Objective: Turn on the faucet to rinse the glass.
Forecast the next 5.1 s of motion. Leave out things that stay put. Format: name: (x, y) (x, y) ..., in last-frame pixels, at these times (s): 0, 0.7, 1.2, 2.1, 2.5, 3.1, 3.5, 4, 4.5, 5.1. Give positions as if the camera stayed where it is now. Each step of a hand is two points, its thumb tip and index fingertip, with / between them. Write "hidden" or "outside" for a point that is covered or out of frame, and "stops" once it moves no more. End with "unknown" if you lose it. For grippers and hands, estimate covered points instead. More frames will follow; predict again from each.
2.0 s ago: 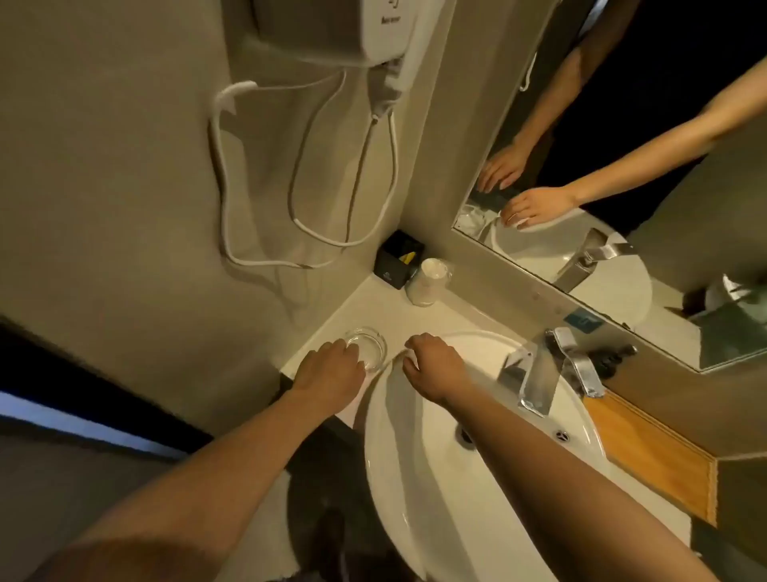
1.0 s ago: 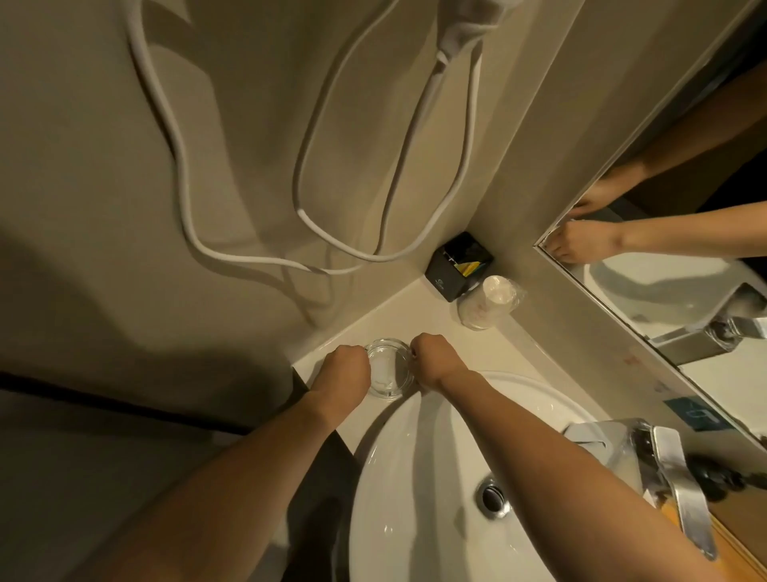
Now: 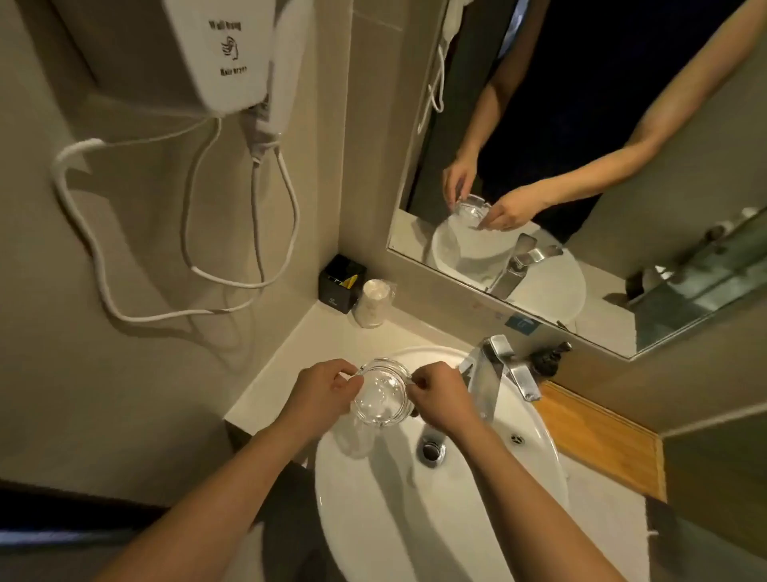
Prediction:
clear round glass dish: (381, 392) (447, 470) (454, 454) (452, 446) (454, 449) (458, 456) stops
left hand: (358, 378)/(359, 376) (417, 451)/(429, 463) (424, 438)/(435, 443) (420, 434)/(424, 432) (427, 442)/(422, 434) (438, 446)/(436, 442) (439, 451)/(432, 444) (439, 449)/(431, 448) (439, 452)/(436, 440) (439, 450)/(439, 439)
right hand: (418, 390)/(421, 407) (494, 455)/(493, 468) (531, 404)/(524, 382) (474, 460)/(473, 491) (473, 464)/(472, 486) (479, 456)/(472, 474) (478, 472)/(466, 476) (477, 476)/(470, 480) (476, 478)/(461, 477) (477, 475)/(461, 466)

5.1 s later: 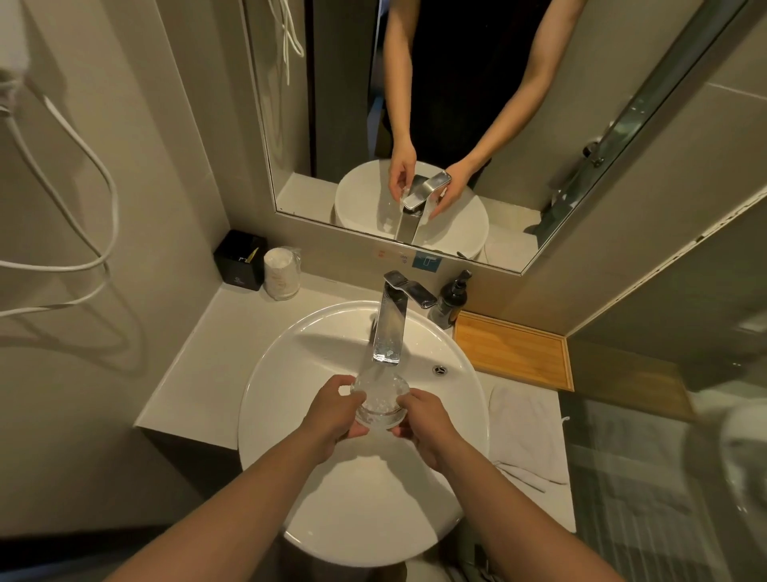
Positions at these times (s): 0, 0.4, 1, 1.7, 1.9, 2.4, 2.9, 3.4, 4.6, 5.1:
left hand: (361, 396)/(361, 386) (362, 408)/(356, 389) (354, 405)/(357, 389) (347, 407)/(351, 396) (358, 404)/(355, 384) (366, 415)/(361, 414) (366, 426)/(365, 413) (336, 430)/(348, 434) (365, 403)/(361, 412) (371, 408)/(366, 393)
right hand: (401, 409)/(386, 406) (398, 408)/(384, 412) (398, 408)/(383, 409) (390, 413)/(381, 416) (401, 409)/(386, 413) (404, 400)/(398, 413) (403, 404)/(389, 390) (390, 408)/(384, 405) (394, 378)/(386, 379) (382, 403)/(383, 376)

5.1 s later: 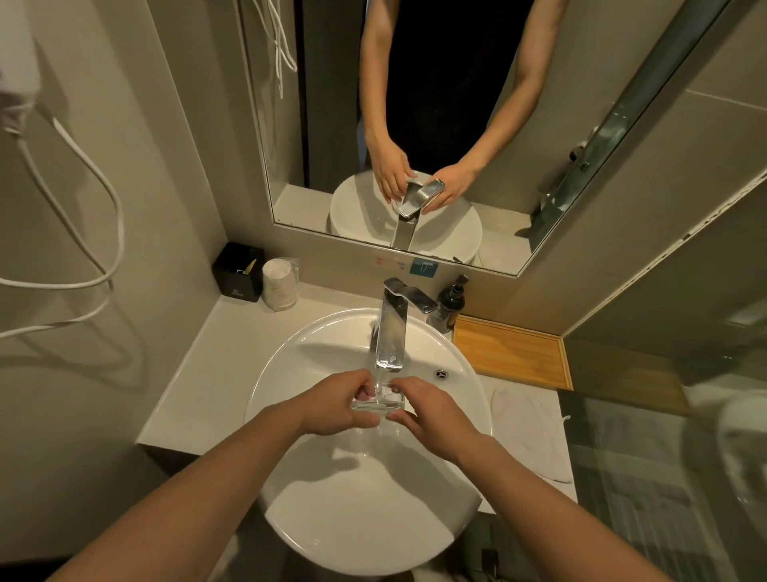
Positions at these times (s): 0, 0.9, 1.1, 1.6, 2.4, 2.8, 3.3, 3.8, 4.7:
left hand: (376, 415)/(370, 400) (367, 409)/(362, 392) (373, 408)/(367, 392) (375, 407)/(371, 385) (381, 405)/(375, 376) (378, 407)/(370, 383) (377, 407)/(366, 388) (373, 402)/(374, 400) (370, 411)/(359, 392)

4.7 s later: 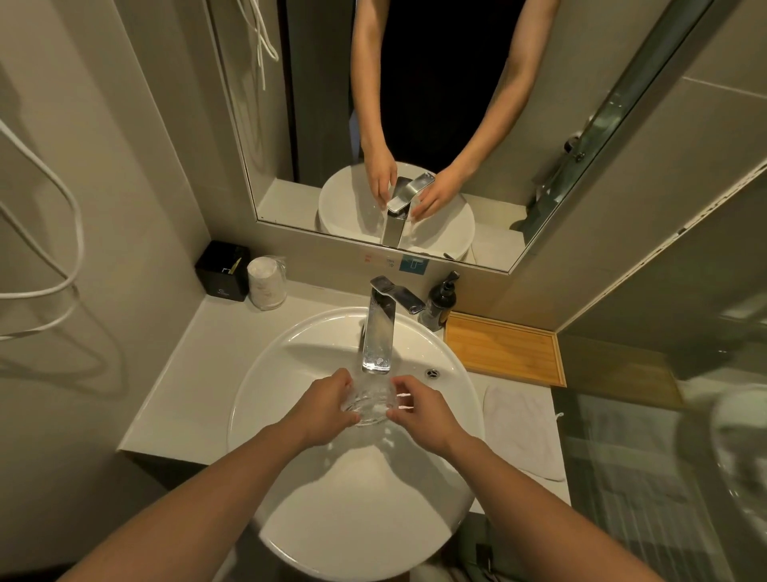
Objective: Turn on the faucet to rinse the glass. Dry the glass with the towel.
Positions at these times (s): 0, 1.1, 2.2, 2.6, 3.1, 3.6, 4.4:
clear round glass dish: (370, 400) (358, 418) (397, 434) (464, 428) (539, 419) (526, 397) (516, 387)
small white towel: (523, 432) (523, 432) (523, 432) (523, 432) (523, 432) (523, 432) (539, 423)
left hand: (358, 414)/(347, 395) (348, 426)/(348, 398) (378, 444)/(382, 418) (441, 446)/(457, 425) (525, 417)/(512, 403) (509, 397)/(511, 390) (499, 384)/(501, 374)
right hand: (389, 413)/(388, 387) (372, 443)/(379, 402) (416, 423)/(415, 435) (490, 443)/(479, 449) (565, 435)/(563, 415) (555, 419)/(555, 418) (551, 406)/(556, 423)

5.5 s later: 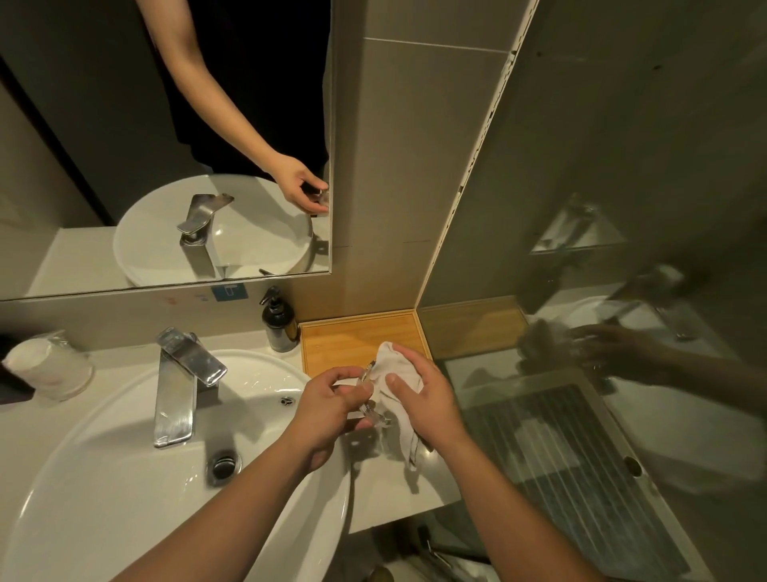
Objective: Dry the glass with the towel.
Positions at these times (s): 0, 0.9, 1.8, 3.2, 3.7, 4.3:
left hand: (373, 385)/(367, 373) (361, 375)/(370, 369) (370, 372)/(355, 384) (371, 383)/(382, 393) stops
right hand: (388, 376)/(393, 343) (396, 372)/(383, 349) (389, 372)/(391, 359) (400, 371)/(403, 364) (393, 376)/(396, 364) (392, 376)/(395, 367)

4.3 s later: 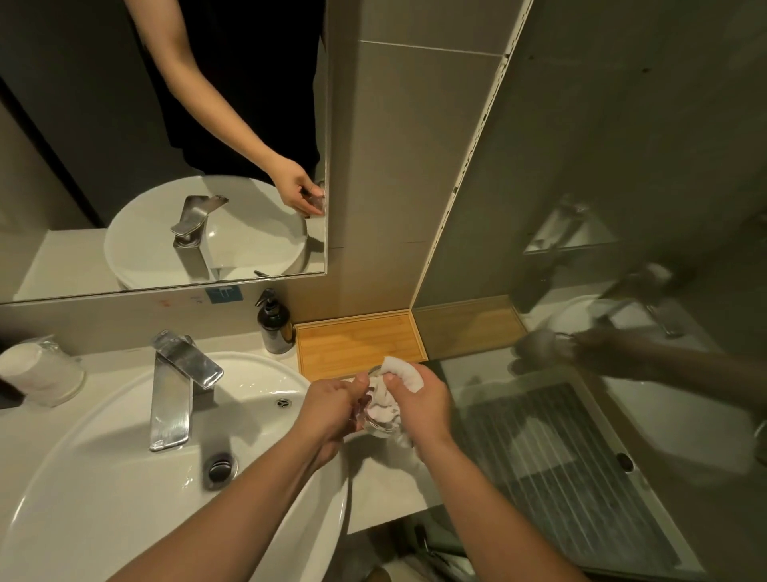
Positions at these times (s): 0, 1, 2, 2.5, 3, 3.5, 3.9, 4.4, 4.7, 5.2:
clear round glass dish: (379, 404) (384, 401) (394, 392) (394, 403) (385, 398) (378, 398) (388, 395) (385, 380) (376, 383) (370, 370)
small white towel: (391, 394) (398, 396) (412, 398) (409, 400) (428, 371) (391, 373) (405, 368) (409, 361) (393, 358) (389, 355)
left hand: (368, 379)/(379, 395) (374, 381)/(386, 397) (392, 388)/(395, 396) (396, 420)/(392, 411) (379, 396)/(377, 401) (376, 377)/(379, 386) (381, 384)/(385, 390) (379, 372)/(391, 377) (371, 370)/(381, 376) (368, 360)/(379, 369)
right hand: (388, 377)/(392, 368) (396, 379)/(400, 371) (417, 377)/(418, 376) (416, 373)/(408, 383) (455, 357)/(435, 356) (400, 375)/(398, 341) (413, 353)/(407, 330) (409, 351)/(414, 322) (395, 366)/(394, 334) (392, 363)/(392, 331)

